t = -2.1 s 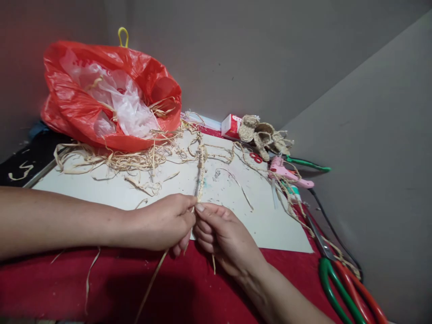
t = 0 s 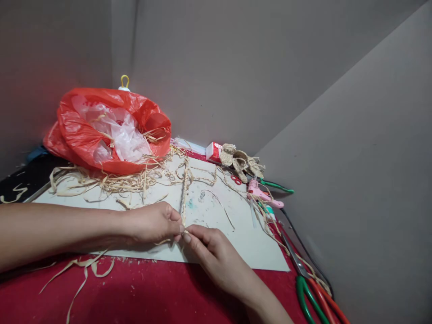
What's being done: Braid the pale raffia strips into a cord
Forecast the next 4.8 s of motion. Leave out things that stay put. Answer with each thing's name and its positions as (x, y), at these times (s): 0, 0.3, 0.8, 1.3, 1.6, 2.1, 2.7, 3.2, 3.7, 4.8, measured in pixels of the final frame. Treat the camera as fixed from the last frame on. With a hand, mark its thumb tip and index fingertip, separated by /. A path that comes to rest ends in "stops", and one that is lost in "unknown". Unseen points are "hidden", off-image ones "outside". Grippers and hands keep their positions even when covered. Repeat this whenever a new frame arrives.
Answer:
braided raffia cord: (185, 205) (185, 204) (187, 205) (189, 205) (190, 208) (189, 200) (186, 203) (195, 203) (196, 204) (199, 208)
pale raffia strip: (124, 204) (124, 204) (124, 204) (124, 204) (124, 204) (124, 204) (124, 204) (141, 214) (169, 219) (168, 265)
left hand: (188, 232)/(179, 242) (188, 232)/(181, 246) (193, 236)/(179, 244) (195, 233)/(181, 247) (196, 232)/(187, 246) (194, 232)/(189, 248) (188, 241)/(183, 252) (181, 205)/(170, 212) (174, 195)/(166, 200) (56, 257)/(43, 263)
right hand: (185, 234)/(181, 251) (187, 233)/(190, 255) (180, 250)/(183, 269) (181, 250)/(178, 258) (161, 302)/(178, 315) (185, 223)/(179, 234) (182, 229)/(197, 250) (193, 225)/(209, 247) (192, 229)/(207, 249) (195, 229)/(210, 248)

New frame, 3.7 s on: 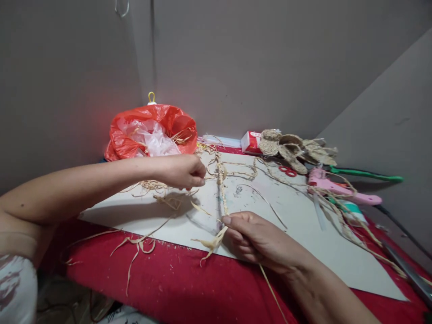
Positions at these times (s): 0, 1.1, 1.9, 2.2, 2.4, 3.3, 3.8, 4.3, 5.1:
pale raffia strip: (196, 206) (187, 232) (187, 232) (184, 263) (191, 258) (188, 259) (180, 241) hidden hidden
left hand: (200, 186)/(193, 191) (118, 229)/(112, 233) (142, 216)/(141, 219) (227, 226)/(220, 224) (237, 224)/(223, 220) (234, 229)/(220, 220) (230, 231)/(218, 222) (217, 225)/(211, 225) (220, 230)/(218, 226)
right hand: (220, 217)/(241, 239) (224, 217)/(245, 239) (225, 219)/(244, 239) (229, 216)/(245, 238) (230, 214)/(246, 237) (223, 220)/(234, 242) (218, 222)/(228, 244) (213, 222)/(222, 244) (209, 215)/(217, 245)

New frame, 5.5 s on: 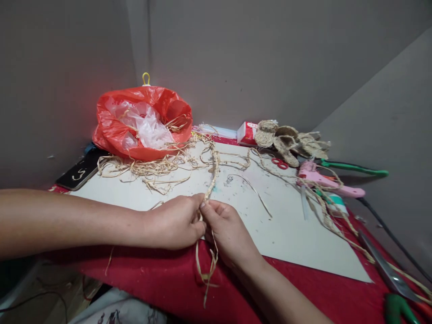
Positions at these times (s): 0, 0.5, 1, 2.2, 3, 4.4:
braided raffia cord: (213, 182) (206, 179) (201, 184) (199, 188) (194, 186) (197, 191)
left hand: (203, 223)/(205, 219) (198, 207)/(200, 218) (194, 208)/(193, 221) (202, 213)/(192, 225) (202, 212)/(191, 221) (192, 230)/(196, 232)
right hand: (196, 199)/(202, 219) (196, 199)/(198, 218) (193, 208)/(196, 224) (192, 219)/(192, 235) (210, 229)/(209, 230) (187, 213)/(199, 236)

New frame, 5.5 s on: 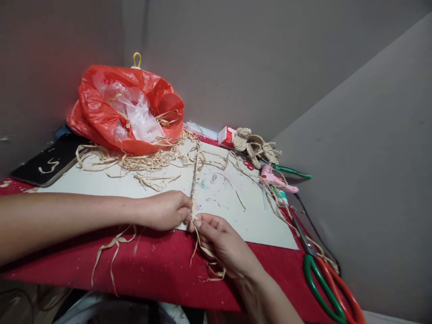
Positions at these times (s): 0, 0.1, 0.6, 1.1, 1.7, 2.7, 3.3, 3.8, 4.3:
braided raffia cord: (194, 187) (194, 187) (194, 187) (196, 185) (196, 187) (198, 185) (204, 180) (208, 180) (208, 181)
long pale raffia strip: (115, 256) (115, 256) (115, 256) (115, 256) (115, 256) (115, 256) (115, 256) (118, 247) (162, 212)
left hand: (188, 215)/(190, 228) (190, 215)/(189, 228) (195, 216)/(188, 224) (201, 214)/(190, 224) (203, 211)/(194, 223) (203, 216)/(195, 226) (168, 176)/(162, 182) (146, 207)/(149, 210) (186, 195)/(180, 198)
right hand: (194, 218)/(194, 229) (193, 218)/(192, 229) (193, 220)/(193, 236) (187, 227)/(182, 241) (182, 264)/(175, 261) (198, 205)/(207, 225) (208, 204)/(218, 221) stops

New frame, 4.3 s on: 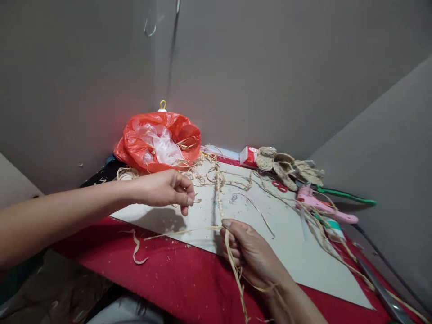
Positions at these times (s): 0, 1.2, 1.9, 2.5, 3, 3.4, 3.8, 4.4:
long pale raffia strip: (169, 207) (155, 254) (170, 255) (167, 251) (175, 255) hidden hidden hidden
left hand: (195, 206)/(191, 209) (215, 232)/(212, 242) (228, 228)/(216, 237) (227, 225)/(212, 232) (215, 227)/(201, 235) (211, 232)/(205, 241) (222, 242)/(227, 250) (212, 227)/(215, 208)
right hand: (221, 219)/(233, 240) (220, 218)/(230, 237) (218, 218)/(224, 238) (221, 219)/(221, 237) (213, 222)/(221, 243) (212, 222)/(215, 241) (216, 220)/(209, 239) (215, 226)/(220, 240)

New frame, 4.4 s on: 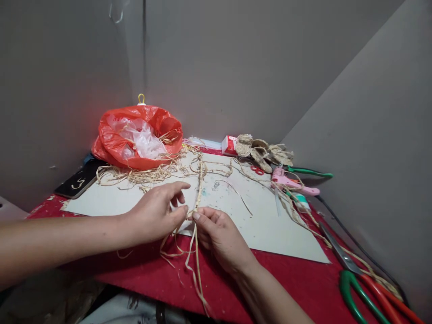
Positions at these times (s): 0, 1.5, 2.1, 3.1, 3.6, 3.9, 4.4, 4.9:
braided raffia cord: (200, 189) (194, 191) (193, 196) stops
left hand: (189, 213)/(193, 196) (193, 217)/(188, 225) (192, 224)/(185, 229) (198, 219)/(192, 228) (195, 222)/(189, 232) (188, 224)/(183, 232) (192, 233)/(194, 240) (185, 216)/(189, 218)
right hand: (192, 212)/(198, 225) (192, 221)/(191, 233) (190, 235)/(182, 238) (212, 221)/(210, 213) (191, 214)/(195, 232) (190, 217)/(196, 233) (185, 218)/(197, 236) (187, 223)/(191, 231)

